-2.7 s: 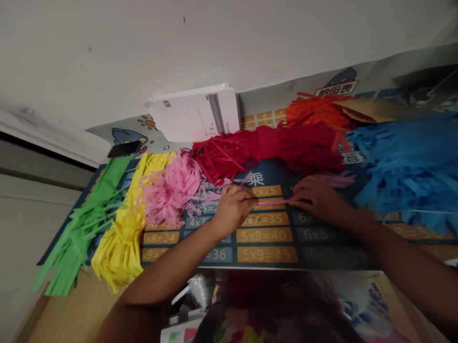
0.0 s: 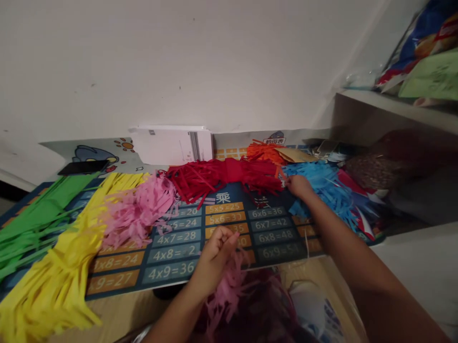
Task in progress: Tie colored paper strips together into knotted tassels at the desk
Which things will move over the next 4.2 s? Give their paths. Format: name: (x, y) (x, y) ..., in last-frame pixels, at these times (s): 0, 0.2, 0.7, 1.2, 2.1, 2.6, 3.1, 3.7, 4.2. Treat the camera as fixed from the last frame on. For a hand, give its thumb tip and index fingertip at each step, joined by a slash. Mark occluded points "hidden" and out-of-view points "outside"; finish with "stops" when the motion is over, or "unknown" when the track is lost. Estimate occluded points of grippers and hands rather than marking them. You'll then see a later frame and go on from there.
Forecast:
pink fringed paper strip: (229, 281) (230, 284) (231, 288) (242, 281) (239, 278) (240, 286) (238, 286) (230, 254) (224, 283)
thin white string: (306, 243) (306, 243) (306, 243) (306, 243) (306, 243) (306, 243) (306, 243) (307, 231) hidden
left hand: (239, 234)/(232, 244) (239, 237)/(235, 245) (245, 251)/(245, 254) (248, 254)/(250, 254) (250, 253)/(248, 243) (251, 256)/(252, 253) (253, 255)/(258, 253) (254, 242)/(255, 247) (247, 238)/(241, 241)
right hand: (283, 181)/(286, 183) (280, 190)/(278, 189) (248, 251)/(247, 240) (251, 251)/(254, 250) (253, 249)/(253, 249) (257, 251)/(254, 254) (262, 251)/(257, 251) (324, 174)/(325, 179) unknown

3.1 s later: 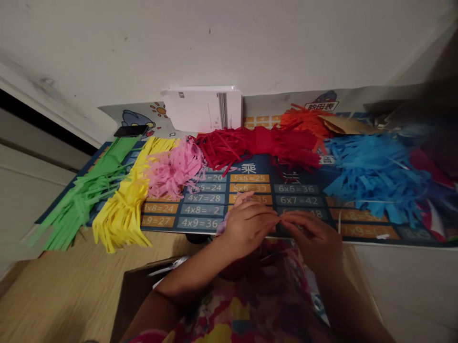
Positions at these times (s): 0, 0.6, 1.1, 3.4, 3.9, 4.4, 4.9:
pink fringed paper strip: (254, 246) (256, 214) (245, 239) (214, 247) (215, 253) stops
thin white string: (339, 224) (339, 214) hidden (306, 240) hidden hidden hidden
left hand: (276, 223)/(282, 222) (278, 211)/(278, 216) (272, 206)/(264, 208) (256, 265)/(258, 265) (153, 180)/(150, 177) (133, 218)/(132, 216) (140, 200)/(141, 197)
right hand: (285, 221)/(280, 221) (389, 149)/(388, 156) unknown

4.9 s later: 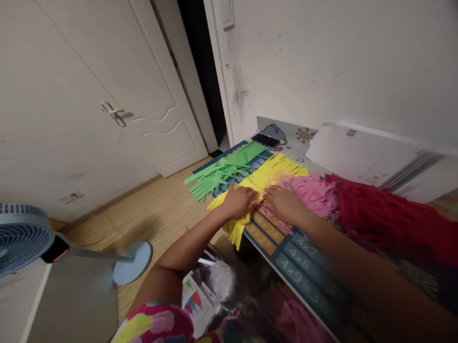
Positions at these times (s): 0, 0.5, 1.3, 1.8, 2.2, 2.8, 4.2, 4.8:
yellow fringed paper strip: hidden hidden hidden (256, 174) (254, 176) (258, 187) (254, 191) (254, 190)
left hand: (257, 201)/(255, 196) (253, 185)/(256, 186) (268, 183)/(263, 185) (266, 154)/(259, 156) (258, 151)/(254, 153) (255, 183)/(255, 187) (260, 195)/(249, 189) (257, 193)/(249, 188)
right hand: (266, 203)/(264, 199) (276, 212)/(275, 208) (277, 210)/(275, 208) (278, 210)/(274, 207) (264, 182)/(269, 190) (267, 179)/(264, 184) (256, 191)/(256, 193) (257, 186)/(258, 191)

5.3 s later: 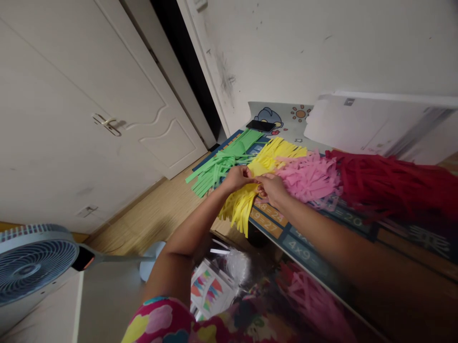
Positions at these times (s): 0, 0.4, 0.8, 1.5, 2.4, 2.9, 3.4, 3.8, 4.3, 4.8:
yellow fringed paper strip: (254, 178) (254, 176) (256, 173) (255, 168) (306, 102) (379, 200) outside outside (453, 286) outside
left hand: (261, 182)/(249, 178) (260, 175)/(247, 175) (252, 173)/(249, 175) (246, 165)/(242, 156) (333, 55)/(325, 84) (342, 207)/(376, 200) (449, 302)/outside (428, 301)/(439, 305) (419, 264)/(406, 255) (346, 216)/(360, 210)
right hand: (256, 178)/(257, 180) (257, 178)/(258, 181) (257, 177)/(256, 181) (261, 179)/(259, 177) (285, 170)/(273, 150) unknown

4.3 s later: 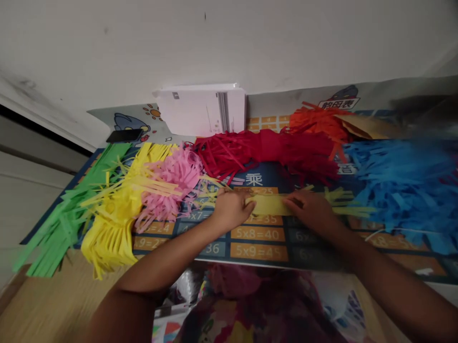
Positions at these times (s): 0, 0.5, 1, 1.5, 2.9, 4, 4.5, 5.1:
yellow fringed paper strip: (268, 205) (264, 197) (269, 200) (267, 199) (267, 192) (267, 189) (263, 192) (266, 196)
left hand: (253, 203)/(250, 201) (202, 201)/(210, 190) (254, 198)/(252, 202) (253, 191)/(248, 196) (251, 195)/(251, 195) (259, 199)/(256, 196) (254, 196)/(251, 198) (250, 194)/(247, 197)
right hand: (287, 197)/(285, 200) (290, 209)/(283, 208) (287, 197)/(286, 201) (283, 193)/(286, 199) (283, 196)/(281, 198) (279, 194)/(278, 199) (272, 196)/(273, 199) (283, 193)/(288, 197)

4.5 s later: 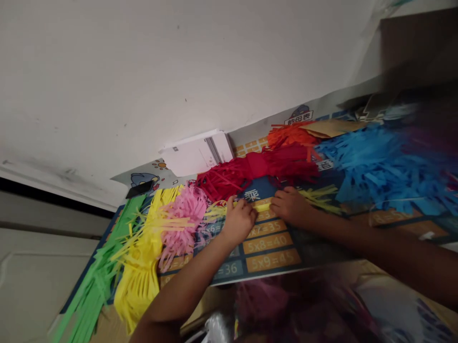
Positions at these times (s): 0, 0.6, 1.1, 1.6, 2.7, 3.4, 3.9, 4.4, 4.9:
yellow fringed paper strip: (263, 205) (267, 208) (267, 208) (263, 204) (269, 205) (299, 315) (305, 316) (285, 295) (285, 281)
left hand: (256, 210)/(254, 213) (253, 210)/(251, 213) (259, 213)/(260, 215) (259, 210)/(258, 214) (264, 214)/(264, 218) (281, 291)/(287, 289) (299, 289)/(306, 293) (280, 248)/(280, 256) (285, 240)/(285, 250)
right hand: (271, 206)/(273, 209) (281, 200)/(287, 203) (278, 206)/(277, 208) (273, 204)/(272, 207) (274, 207)/(275, 211) (287, 289)/(295, 287) (305, 286)/(306, 288) (344, 209)/(339, 212) (310, 162)/(313, 159)

